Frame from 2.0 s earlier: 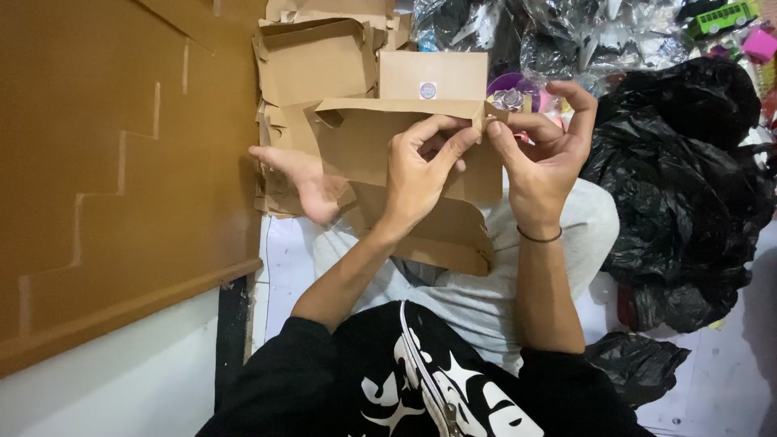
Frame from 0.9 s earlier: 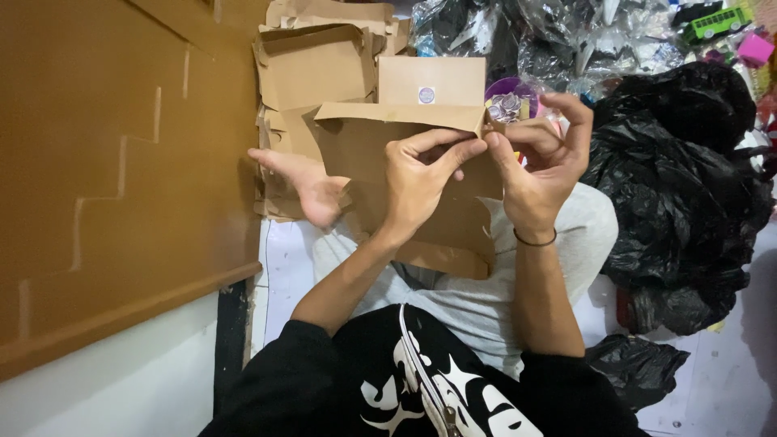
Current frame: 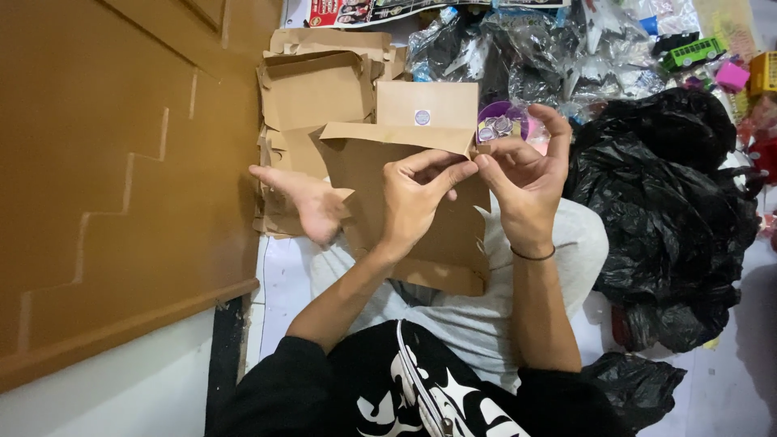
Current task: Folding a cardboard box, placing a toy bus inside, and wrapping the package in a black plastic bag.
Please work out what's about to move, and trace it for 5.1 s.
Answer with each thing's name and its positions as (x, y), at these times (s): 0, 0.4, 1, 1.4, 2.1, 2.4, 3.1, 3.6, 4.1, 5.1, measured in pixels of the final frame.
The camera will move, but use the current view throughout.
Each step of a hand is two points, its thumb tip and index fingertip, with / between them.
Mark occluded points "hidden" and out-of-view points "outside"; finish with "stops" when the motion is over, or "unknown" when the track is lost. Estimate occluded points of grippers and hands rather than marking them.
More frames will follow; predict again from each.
left hand: (478, 168)/(469, 158) (473, 167)/(466, 159) (474, 165)/(466, 155) (468, 156)/(464, 145) (478, 162)/(472, 152) (470, 157)/(470, 158) (470, 154)/(468, 164) (475, 161)/(464, 168) stops

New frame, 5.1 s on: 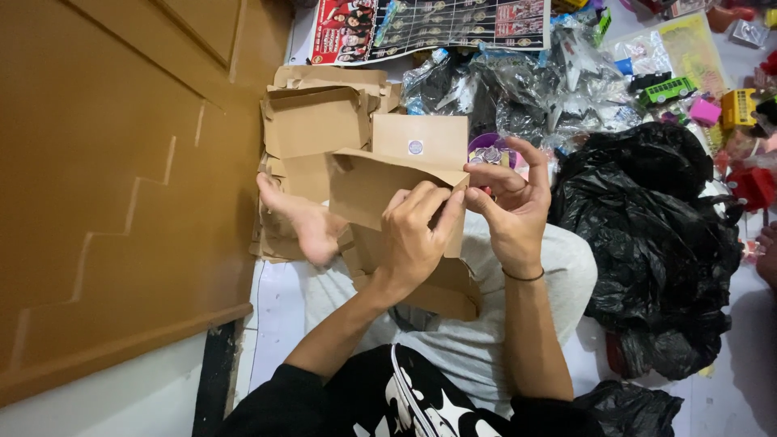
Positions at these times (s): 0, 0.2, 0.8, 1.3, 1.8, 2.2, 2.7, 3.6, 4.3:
brown cardboard folding box: (403, 231) (403, 232) (413, 231) (420, 231) (411, 238) (425, 238) stops
left hand: (463, 194)/(455, 203) (467, 194)/(459, 203) (325, 169)/(297, 152) (342, 179)/(342, 169) (332, 178)/(344, 170) (344, 178)/(359, 169) (353, 179)/(357, 171) (361, 173)/(360, 184) (361, 175)/(359, 182)
right hand: (466, 190)/(515, 139) (463, 191)/(511, 137) (493, 187)/(528, 130) (523, 151)/(564, 117) (323, 174)/(353, 165) (355, 170)/(370, 165) (361, 172)/(360, 166) (366, 178)/(364, 177) (371, 178)/(369, 182)

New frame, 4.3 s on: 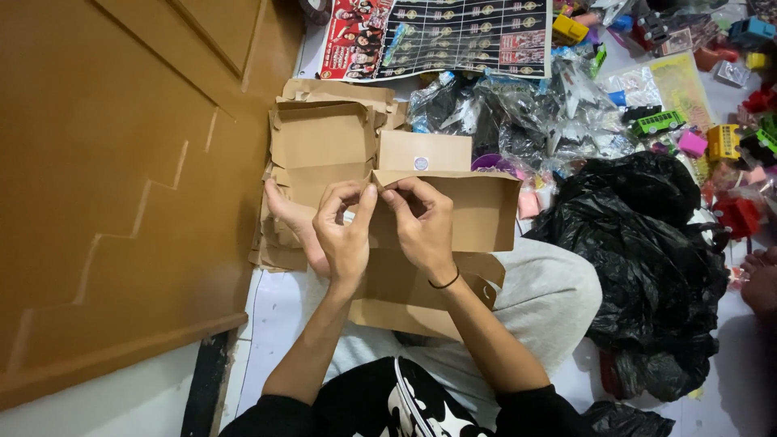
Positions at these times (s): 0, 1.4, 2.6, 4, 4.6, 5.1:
left hand: (375, 188)/(372, 195) (388, 194)/(374, 180) (360, 185)/(366, 162) (373, 188)/(370, 159) (380, 187)/(366, 151) (370, 181)/(391, 164)
right hand: (384, 191)/(382, 195) (385, 194)/(382, 189) (397, 206)/(385, 197) (518, 197)/(509, 163) (518, 199)/(509, 164) (510, 199)/(515, 161)

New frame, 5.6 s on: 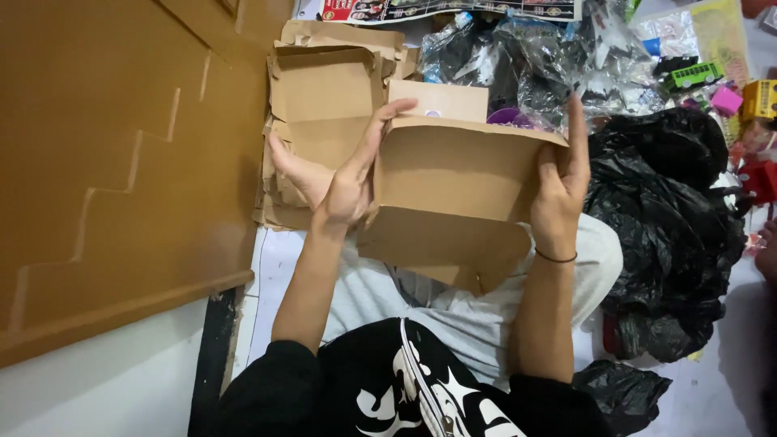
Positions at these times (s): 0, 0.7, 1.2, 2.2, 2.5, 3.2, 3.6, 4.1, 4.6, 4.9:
left hand: (378, 130)/(411, 99) (382, 132)/(405, 126) (381, 131)/(404, 127) (392, 142)/(405, 120) (381, 147)/(401, 114) (377, 145)/(405, 105) (384, 142)/(404, 106) (389, 139)/(406, 106) (385, 144)/(407, 105) (378, 143)/(404, 107)
right hand: (542, 146)/(570, 94) (562, 146)/(523, 141) (566, 144)/(529, 138) (535, 156)/(534, 113) (545, 154)/(541, 115) (544, 158)/(546, 111) stops

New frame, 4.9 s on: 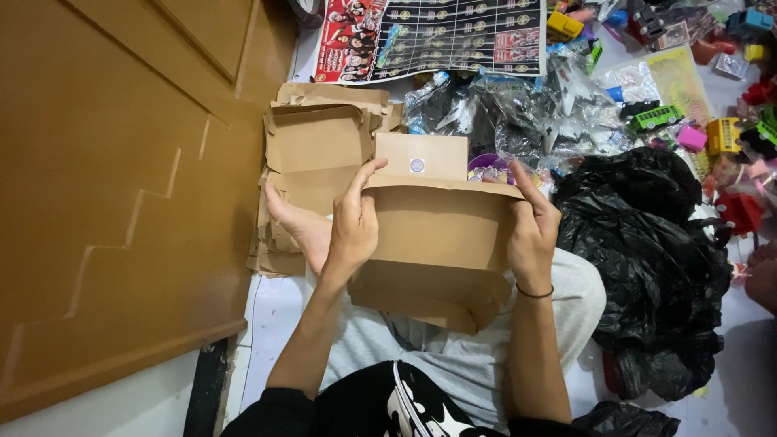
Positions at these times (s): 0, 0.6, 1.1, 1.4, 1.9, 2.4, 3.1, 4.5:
brown cardboard folding box: (435, 255) (434, 255) (420, 235) (440, 219) (443, 197) (444, 198) (451, 206) (449, 215)
left hand: (366, 195)/(387, 162) (367, 196)/(391, 164) (347, 168)/(349, 140) (360, 201)/(363, 180) (340, 187)/(358, 160) (370, 223)/(361, 171) (375, 212)/(367, 167) (385, 216)/(389, 185)
right hand: (517, 204)/(514, 160) (515, 205)/(513, 159) (497, 211)/(498, 177) (515, 201)/(517, 176) (507, 216)/(504, 182) (508, 214)/(505, 199) (506, 220)/(507, 225) (490, 208)/(491, 222)

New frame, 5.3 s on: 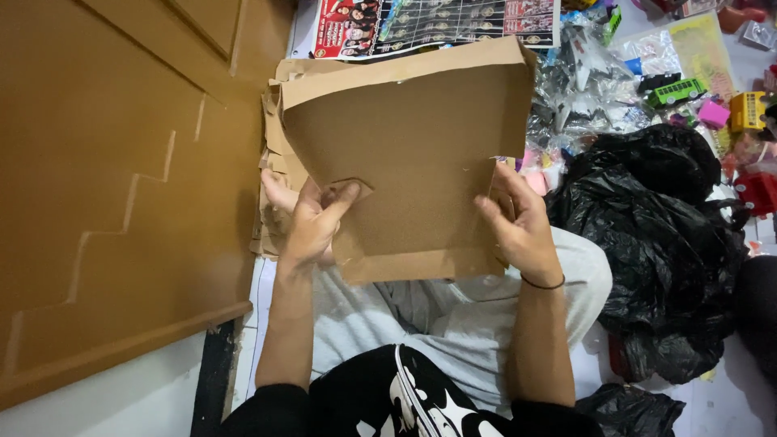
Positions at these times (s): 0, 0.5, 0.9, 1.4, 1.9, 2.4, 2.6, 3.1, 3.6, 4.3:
brown cardboard folding box: (415, 170) (411, 201) (412, 199) (416, 206) (414, 203) stops
left hand: (352, 192)/(343, 164) (430, 197)/(420, 206) (458, 182)/(441, 190) (428, 180)/(433, 182) (439, 196)/(439, 194) (456, 198)/(456, 198) (457, 194)/(458, 198) (459, 195)/(459, 201) (462, 197)/(457, 200) (456, 199)/(452, 196)
right hand: (473, 200)/(479, 157) (463, 191)/(441, 169) (456, 205)/(430, 191) (455, 203)/(469, 161) (466, 193)/(486, 157) (460, 185)/(484, 159) (460, 182)/(483, 160) (460, 185)/(482, 161) (464, 188)/(480, 163) (462, 191)/(492, 142)

